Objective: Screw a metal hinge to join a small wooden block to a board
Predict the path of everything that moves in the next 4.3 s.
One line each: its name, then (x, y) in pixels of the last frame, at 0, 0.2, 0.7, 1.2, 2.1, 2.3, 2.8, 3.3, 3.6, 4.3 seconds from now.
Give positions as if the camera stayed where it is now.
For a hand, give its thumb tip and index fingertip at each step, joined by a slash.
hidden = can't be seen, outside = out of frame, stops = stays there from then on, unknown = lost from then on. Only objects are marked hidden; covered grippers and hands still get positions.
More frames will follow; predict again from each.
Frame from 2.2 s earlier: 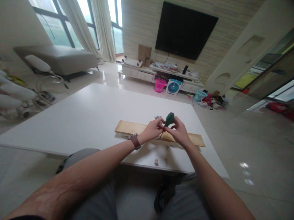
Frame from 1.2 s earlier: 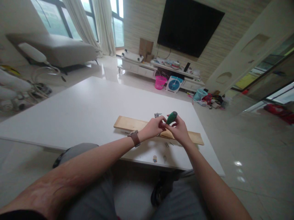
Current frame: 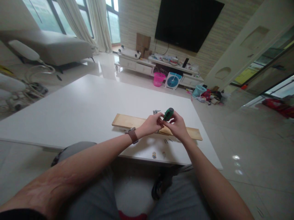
green-handled screwdriver: (168, 116) (167, 116) (169, 116) (167, 115) (164, 116) (165, 116) (186, 124) (183, 132) (186, 130) (183, 121)
small dark screw: hidden hidden hidden hidden hidden hidden hidden hidden (175, 141) (162, 135)
left hand: (161, 126)/(165, 121) (162, 126)/(165, 121) (163, 126)/(164, 122) (162, 125)/(165, 120) (162, 126)/(165, 120) (160, 130)/(164, 122) (148, 135)/(155, 133) (150, 146)/(148, 151) (149, 146)/(151, 148) (156, 145)/(160, 134)
right hand: (161, 121)/(165, 117) (161, 121)/(164, 118) (161, 120)/(165, 116) (161, 120)/(164, 117) (160, 121)/(162, 117) (160, 121)/(162, 120) (178, 128)/(180, 125) (179, 136)/(179, 134) (181, 134)/(181, 132) (174, 126)/(177, 121)

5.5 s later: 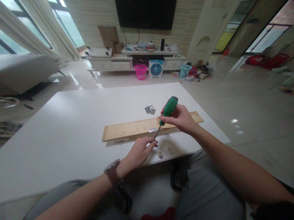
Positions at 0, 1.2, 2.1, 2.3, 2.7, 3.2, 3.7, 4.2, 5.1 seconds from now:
green-handled screwdriver: (167, 111) (162, 106) (155, 109) (155, 109) (151, 108) (153, 112) (150, 110) stops
small dark screw: (153, 142) (150, 131) (150, 131) (151, 131) (152, 131) hidden hidden hidden hidden
left hand: (157, 141)/(159, 148) (148, 138)/(148, 130) (149, 139)/(150, 132) (148, 138)/(150, 132) (147, 125)/(149, 123) (154, 126)/(153, 124) (153, 124)/(153, 125) stops
right hand: (158, 120)/(161, 114) (156, 114)/(159, 107) (153, 117)/(154, 111) (152, 117)/(152, 110) (148, 116)/(151, 108) (146, 119)/(153, 115) (152, 119)/(149, 110) (152, 120)/(149, 113) (152, 121)/(148, 115)

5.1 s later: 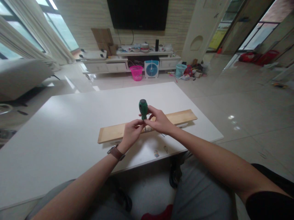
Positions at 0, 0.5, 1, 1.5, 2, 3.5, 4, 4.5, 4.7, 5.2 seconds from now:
right hand: (146, 121)/(142, 115) (140, 120)/(144, 115) (140, 120)/(145, 115) (145, 121)/(142, 114) (146, 121)/(142, 116) (141, 121)/(143, 116) (141, 121)/(144, 117) (140, 121)/(144, 116) (146, 121)/(142, 115) (140, 120)/(145, 116)

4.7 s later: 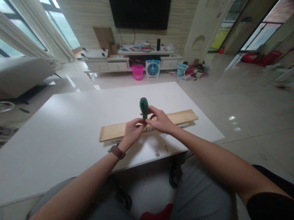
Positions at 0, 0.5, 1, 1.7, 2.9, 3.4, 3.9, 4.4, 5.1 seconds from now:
right hand: (146, 120)/(143, 114) (141, 119)/(146, 115) (146, 119)/(143, 112) (147, 120)/(142, 111) (140, 121)/(145, 116) (145, 119)/(143, 112) (145, 121)/(142, 115) (142, 121)/(146, 116) (142, 119)/(144, 115)

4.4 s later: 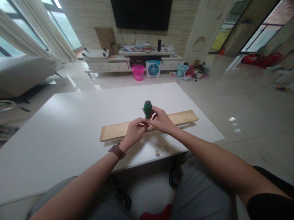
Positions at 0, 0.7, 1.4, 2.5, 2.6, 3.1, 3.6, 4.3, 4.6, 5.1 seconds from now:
green-handled screwdriver: (148, 112) (149, 111) (146, 111) (177, 110) (177, 111) (170, 122) (169, 124) (174, 118) (175, 113) (163, 111)
small dark screw: hidden hidden hidden (164, 134) (164, 134) (164, 134) (164, 134) (169, 135) (165, 135) (152, 139)
left hand: (149, 125)/(150, 125) (148, 125)/(149, 125) (146, 129)/(148, 126) (141, 135)/(149, 131) (142, 135)/(149, 131) (142, 135)/(150, 131) (142, 136)/(150, 132) (143, 136)/(149, 132) (151, 138)/(154, 131) (157, 142)/(158, 139)
right hand: (143, 121)/(147, 116) (143, 119)/(145, 115) (145, 121)/(145, 115) (172, 115)/(175, 112) (170, 116)/(174, 114) (166, 127)/(165, 123) (166, 129)/(165, 126) (169, 125)/(170, 122) (168, 122)/(169, 115) (155, 123)/(157, 112)

